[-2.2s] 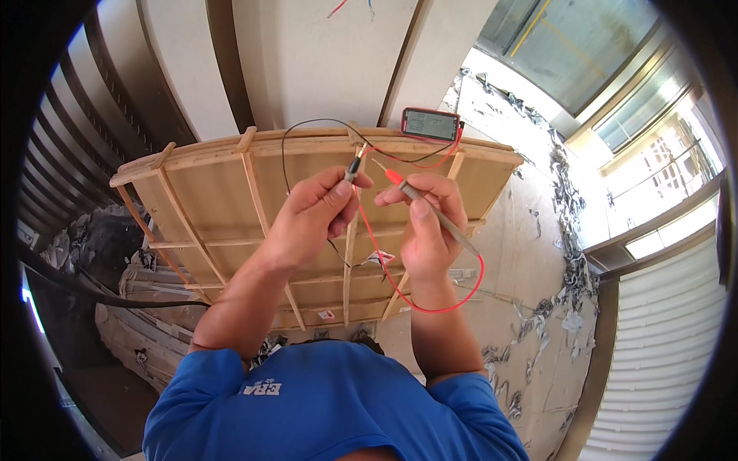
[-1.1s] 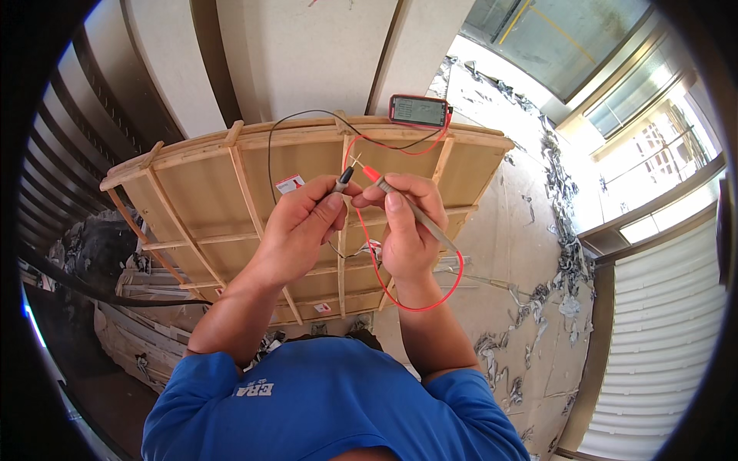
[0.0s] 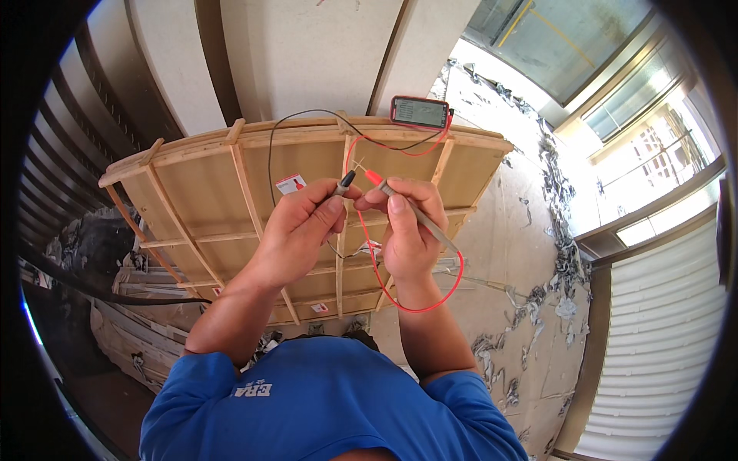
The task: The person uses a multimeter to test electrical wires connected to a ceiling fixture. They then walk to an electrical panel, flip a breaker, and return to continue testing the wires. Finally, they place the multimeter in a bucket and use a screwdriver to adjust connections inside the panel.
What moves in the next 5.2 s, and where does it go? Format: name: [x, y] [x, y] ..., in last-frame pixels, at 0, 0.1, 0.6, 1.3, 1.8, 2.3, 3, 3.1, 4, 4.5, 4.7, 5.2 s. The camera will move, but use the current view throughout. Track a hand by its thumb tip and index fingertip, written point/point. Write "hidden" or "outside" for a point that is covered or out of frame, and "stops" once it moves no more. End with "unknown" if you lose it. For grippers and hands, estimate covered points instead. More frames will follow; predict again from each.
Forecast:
red digital multimeter: [420, 112] [420, 112] [420, 112] [420, 112] [419, 112] [426, 120] [435, 281] [441, 278] [526, 337] [573, 291] [599, 259] [599, 215]
red-tipped test probe: [406, 204] [405, 203] [401, 205] [312, 216] [273, 249] [262, 254] [349, 278] [366, 277] [511, 297] [568, 267] [590, 245] [590, 209]
black-tipped test probe: [339, 191] [338, 191] [332, 195] [306, 211] [281, 249] [270, 252] [355, 275] [372, 272] [513, 298] [570, 270] [590, 248] [591, 213]
left hand: [340, 197]/[360, 198] [339, 197]/[360, 198] [338, 198]/[355, 197] [305, 195]/[317, 196] [289, 234]/[295, 240] [283, 249]/[292, 252] [366, 268]/[379, 273] [383, 268]/[393, 264] [525, 302]/[524, 291] [576, 275]/[578, 273] [596, 251]/[598, 257] [596, 215]/[594, 226]
right hand: [397, 198]/[390, 182] [397, 198]/[390, 182] [390, 197]/[385, 185] [319, 220]/[309, 200] [443, 113]/[461, 101] [439, 123]/[447, 118] [451, 287]/[443, 281] [455, 286]/[448, 282] [514, 350]/[513, 342] [567, 319]/[564, 317] [584, 287]/[581, 284] [592, 221]/[592, 220]

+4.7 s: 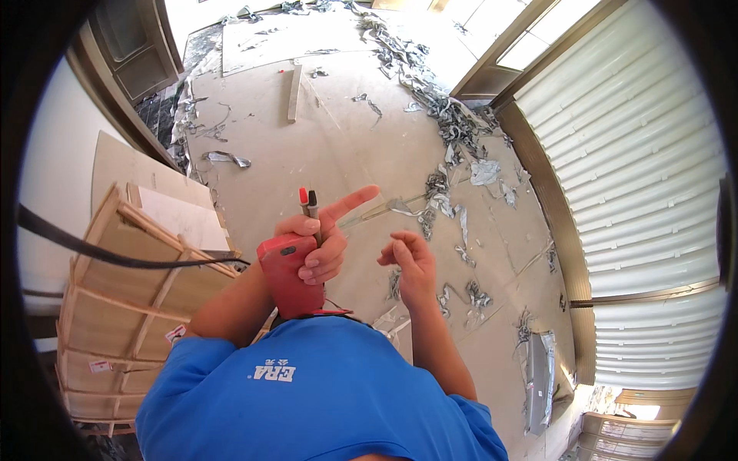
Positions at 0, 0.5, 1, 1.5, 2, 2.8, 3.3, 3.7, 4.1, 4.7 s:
red digital multimeter: [292, 274] [330, 101] [306, 32] [232, 1] [170, 2] [95, 38] hidden hidden hidden hidden
red-tipped test probe: [306, 207] [336, 95] [297, 38] [236, 5] [166, 14] [96, 46] [63, 82] hidden hidden hidden
black-tipped test probe: [314, 212] [343, 98] [301, 37] [239, 4] [168, 12] [97, 45] [64, 80] hidden hidden hidden
left hand: [318, 219]/[372, 194] [348, 98]/[374, 109] [308, 32]/[321, 40] outside/[255, 3] [171, 6]/[178, 10] [99, 40]/[104, 42] [66, 76]/[68, 78] unknown
right hand: [398, 242]/[392, 236] [368, 103]/[368, 100] [314, 31]/[312, 32] [252, 4]/[250, 6] [175, 14]/[174, 16] [103, 46]/[102, 48] [67, 78]/[66, 81] [60, 92]/[60, 96] [62, 84]/[61, 88] [74, 60]/[78, 57]

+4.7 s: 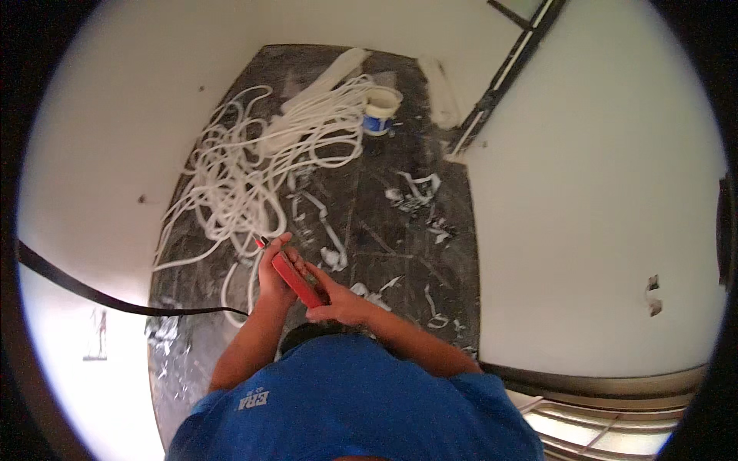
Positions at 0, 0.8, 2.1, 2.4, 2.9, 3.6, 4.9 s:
red digital multimeter: [297, 282] [410, 153] [424, 123] [417, 131] [408, 128] [401, 93] hidden
red-tipped test probe: [261, 245] hidden hidden hidden hidden [388, 86] hidden
left hand: [277, 240]/[290, 235] [348, 130]/[349, 135] [385, 114]/[383, 117] [383, 120]/[381, 123] [392, 122]/[390, 125] [395, 128]/[395, 132] [406, 44]/[412, 48]
right hand: [309, 315]/[309, 264] [410, 146]/[415, 155] [422, 114]/[429, 120] [417, 124]/[423, 128] [404, 124]/[409, 126] [397, 87]/[394, 93] [405, 48]/[400, 51]

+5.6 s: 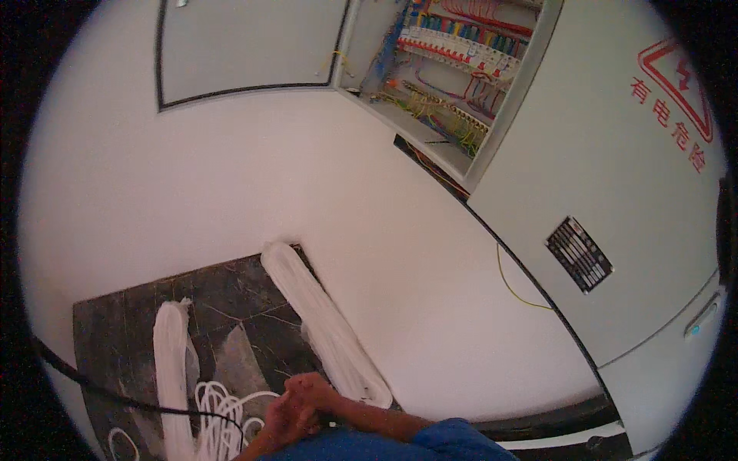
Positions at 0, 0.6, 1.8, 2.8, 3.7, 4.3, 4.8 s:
white and blue plastic tool bucket: [261, 413] [261, 413] [261, 413] [261, 413] [261, 413] outside outside
left hand: [286, 389]/[310, 395] [285, 275]/[303, 288] [295, 343]/[292, 358] [276, 432]/[285, 437] outside outside outside
right hand: [289, 385]/[292, 390] [290, 283]/[294, 293] [300, 345]/[298, 353] [225, 439]/[220, 434] outside/[242, 460] outside outside

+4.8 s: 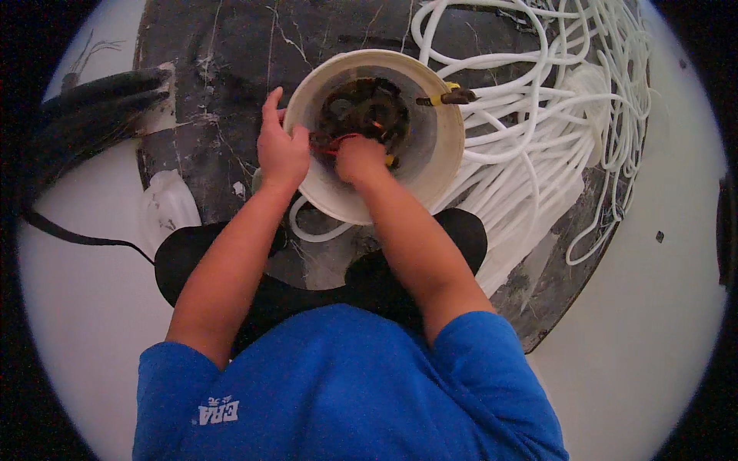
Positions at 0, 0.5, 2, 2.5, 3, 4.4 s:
red digital multimeter: [334, 146] [334, 146] [348, 110] stops
left hand: [298, 126]/[278, 92] [295, 125]/[283, 92] [302, 121]/[293, 94] [301, 118]/[291, 93] [306, 118]/[296, 95] [306, 123]/[296, 98]
right hand: [350, 156]/[354, 152] [342, 160]/[344, 158] [383, 130]/[384, 117] [403, 180]/[398, 164] [357, 154]/[359, 152] [349, 144]/[357, 142]

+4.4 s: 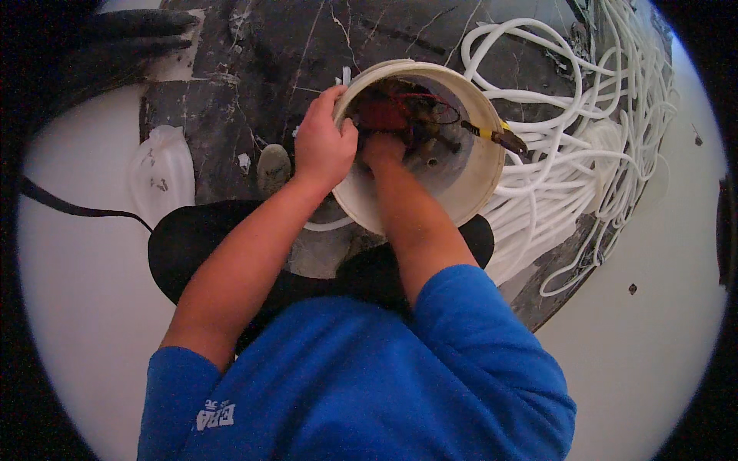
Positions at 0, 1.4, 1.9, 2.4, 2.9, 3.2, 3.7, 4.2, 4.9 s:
white and blue plastic tool bucket: [416, 148] [416, 145] [420, 144] [419, 151] [395, 180] [395, 180] hidden hidden hidden
black marker pen: hidden hidden hidden [405, 190] outside outside hidden hidden hidden
left hand: [348, 120]/[343, 90] [356, 121]/[351, 92] [359, 122]/[354, 92] [360, 124]/[349, 95] outside/[341, 450] outside unknown
right hand: [368, 143]/[375, 142] [364, 141]/[372, 131] [380, 147]/[388, 138] [404, 185]/[411, 170] outside/[346, 460] outside unknown

